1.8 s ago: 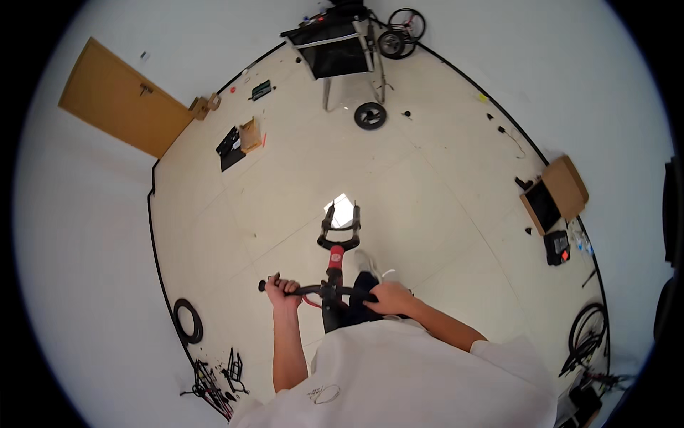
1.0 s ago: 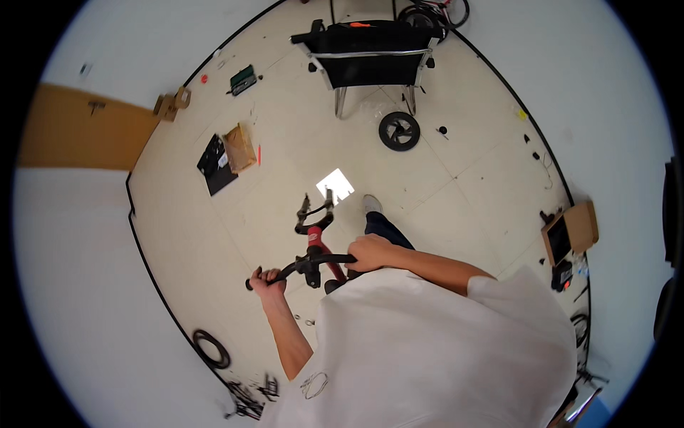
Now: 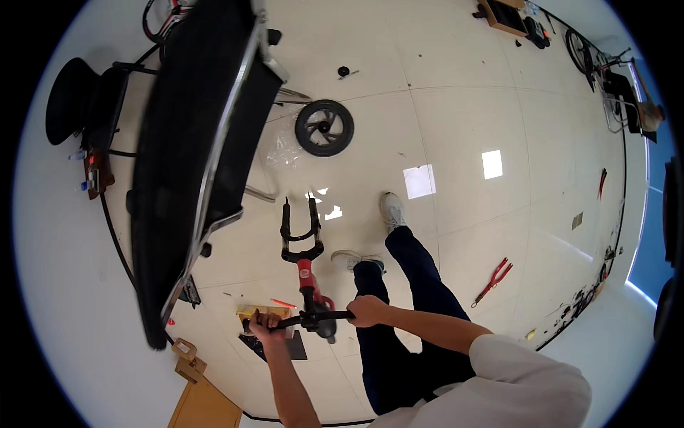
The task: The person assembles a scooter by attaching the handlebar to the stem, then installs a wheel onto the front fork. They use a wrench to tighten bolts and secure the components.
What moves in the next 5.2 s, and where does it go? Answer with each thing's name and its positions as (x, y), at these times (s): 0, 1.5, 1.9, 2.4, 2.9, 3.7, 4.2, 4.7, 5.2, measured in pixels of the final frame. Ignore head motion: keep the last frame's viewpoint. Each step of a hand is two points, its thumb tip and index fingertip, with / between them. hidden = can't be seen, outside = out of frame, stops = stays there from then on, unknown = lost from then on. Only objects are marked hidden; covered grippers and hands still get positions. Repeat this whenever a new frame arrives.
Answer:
red balance bike with black fork: (307, 278) (376, 226) (389, 219) (393, 229) (385, 226) (390, 226) stops
black spoked wheel: (324, 127) (324, 127) (324, 127) (324, 127) (324, 127) (324, 127) (324, 127) (337, 127) (338, 127)
small round black hub cap: (343, 72) (343, 72) (343, 72) (343, 72) (343, 72) (356, 66) (336, 114) (335, 125) (334, 127)
left hand: (255, 310)/(259, 323) (378, 265)/(385, 266) (415, 257)/(428, 255) (426, 251)/(435, 247) (420, 253)/(426, 250) (421, 246)/(428, 242) (414, 236)/(415, 247) (407, 225)/(405, 235) (402, 217)/(399, 225)
right hand: (350, 320)/(355, 314) (432, 250)/(431, 243) (474, 158)/(476, 156) (521, 130)/(524, 128) (423, 80)/(426, 78) (357, 78)/(353, 73) (350, 120)/(344, 116) (350, 129)/(338, 127) (351, 135)/(337, 127)

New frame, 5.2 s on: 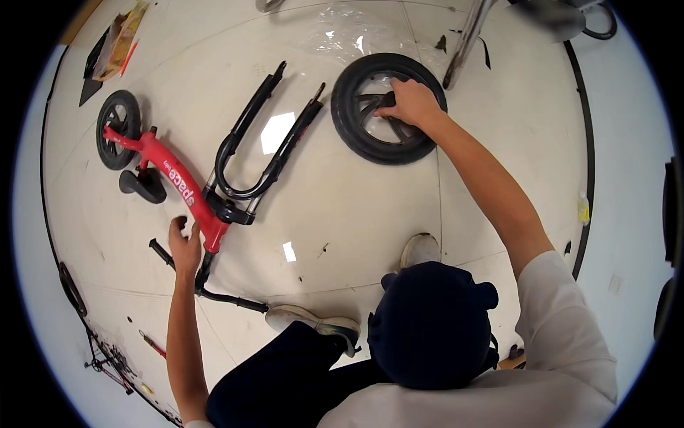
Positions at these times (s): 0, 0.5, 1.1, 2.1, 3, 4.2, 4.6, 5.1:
red balance bike with black fork: (190, 196) (185, 189) (162, 217) (179, 301) (206, 292) (228, 302) (221, 297) (219, 305)
black spoked wheel: (388, 108) (389, 121) (393, 131) (323, 179) (351, 203) (370, 215) (364, 210) (446, 212)
small round black hub cap: (389, 101) (385, 119) (390, 129) (303, 157) (343, 188) (377, 211) (371, 207) (454, 206)
left hand: (197, 223)/(187, 217) (247, 139)/(229, 133) (199, 160)/(181, 161) (222, 267)/(197, 257) (273, 270)/(256, 255) (330, 293)/(309, 286) (320, 292)/(301, 282) (311, 300)/(288, 282)
right hand: (380, 114)/(398, 90) (379, 123)/(392, 98) (385, 142)/(399, 107) (317, 193)/(309, 146) (346, 212)/(346, 184) (377, 229)/(369, 204) (372, 227)/(364, 199) (445, 226)/(453, 193)

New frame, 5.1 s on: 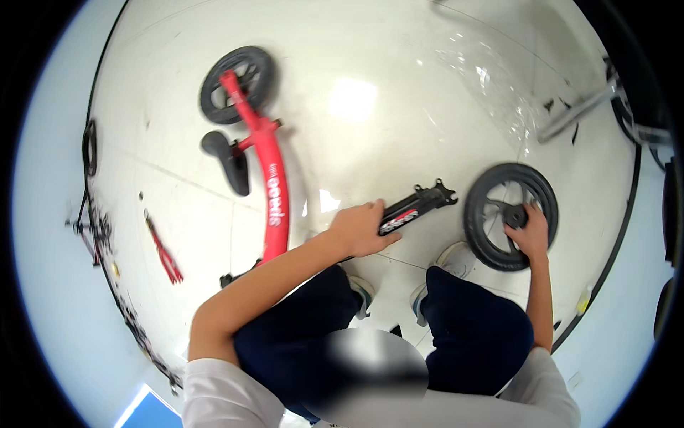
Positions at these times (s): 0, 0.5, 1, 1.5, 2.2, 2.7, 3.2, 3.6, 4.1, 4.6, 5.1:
red balance bike with black fork: (277, 214) (145, 316) stops
black spoked wheel: (510, 217) hidden hidden hidden outside outside (149, 424) (143, 411) (131, 401) (128, 397) (135, 399)
small round black hub cap: (515, 216) hidden hidden hidden outside outside (147, 423) (140, 410) (127, 397) (126, 396) (133, 397)

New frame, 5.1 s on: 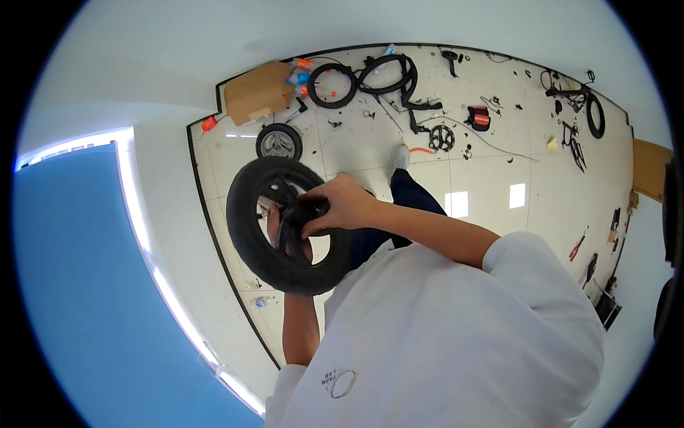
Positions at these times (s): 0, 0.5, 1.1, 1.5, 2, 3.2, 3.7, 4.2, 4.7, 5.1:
black spoked wheel: (289, 226) (309, 195) (378, 155) (407, 149) (438, 148) (443, 83) (405, 84) (462, 104) (508, 105) (517, 57)
small round black hub cap: (311, 210) (327, 184) (391, 155) (412, 154) (441, 154) (447, 87) (411, 86) (467, 108) (509, 110) (514, 55)
left hand: (276, 213)/(288, 199) (279, 219)/(287, 202) (371, 172)/(364, 162) (393, 158)/(391, 151) (426, 152)/(415, 141) (423, 69)/(414, 72) (377, 82)/(373, 91) (442, 93)/(433, 97) (482, 79)/(479, 90) (482, 17)/(485, 29)
right hand: (309, 234)/(306, 202) (321, 203)/(322, 184) (386, 157)/(386, 151) (421, 154)/(434, 145) (449, 156)/(462, 153) (475, 86)/(472, 95) (432, 66)/(435, 75) (487, 96)/(486, 102) (532, 112)/(525, 118) (544, 71)/(534, 70)

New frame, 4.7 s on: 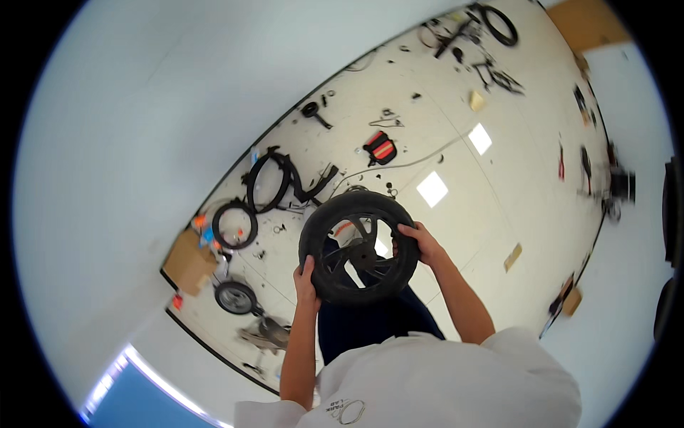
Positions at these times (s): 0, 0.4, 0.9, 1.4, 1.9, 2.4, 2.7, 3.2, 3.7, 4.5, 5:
black spoked wheel: (359, 248) (322, 200) (458, 106) (547, 72) (547, 48) (563, 45) (571, 42) (575, 44) (564, 22) (582, 65) (590, 138)
small round black hub cap: (362, 256) (316, 204) (455, 105) (547, 68) (547, 48) (564, 47) (572, 43) (578, 47) (568, 25) (583, 66) (590, 138)
left hand: (307, 254)/(318, 255) (243, 195)/(264, 194) (390, 64)/(400, 79) (521, 25)/(519, 37) (518, 9)/(517, 20) (547, 18)/(545, 25) (559, 16)/(556, 22) (565, 25)/(563, 32) (554, 4)/(554, 11) (576, 62)/(570, 62) (592, 160)/(584, 155)
right hand: (399, 225)/(396, 231) (382, 163)/(362, 187) (498, 100)/(487, 114) (563, 79)/(559, 83) (563, 62)/(561, 61) (576, 68)/(573, 62) (579, 58)/(578, 56) (587, 58)/(585, 56) (578, 37)/(575, 36) (582, 50)/(584, 59) (588, 109)/(587, 118)

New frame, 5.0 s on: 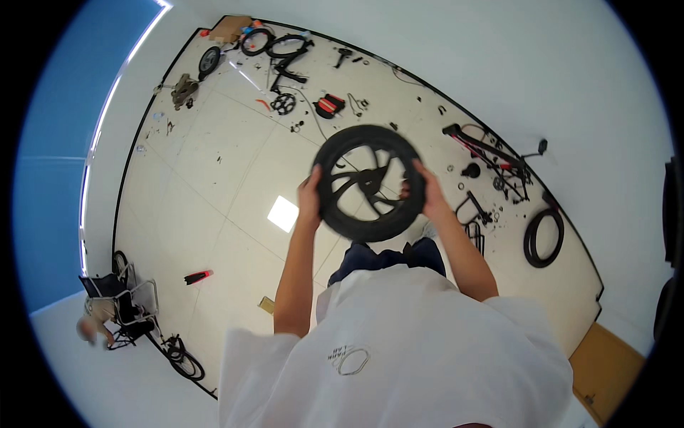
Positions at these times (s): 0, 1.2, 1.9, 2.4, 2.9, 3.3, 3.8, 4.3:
black spoked wheel: (369, 183) (317, 39) (262, 48) (213, 17) (195, 9) (204, 24) (177, 16) (187, 19)
left hand: (317, 166)/(330, 172) (187, 100)/(176, 101) (146, 84)/(146, 86) (146, 115)/(144, 120) (135, 85)/(137, 89) (128, 98)/(131, 100) (130, 101)/(134, 102) (147, 85)/(150, 87)
right hand: (419, 161)/(407, 177) (313, 33)/(324, 36) (260, 40)/(273, 43) (209, 16)/(219, 14) (193, 9)/(199, 8) (199, 24)/(207, 23) (174, 17)/(180, 14) (185, 16)/(193, 13)

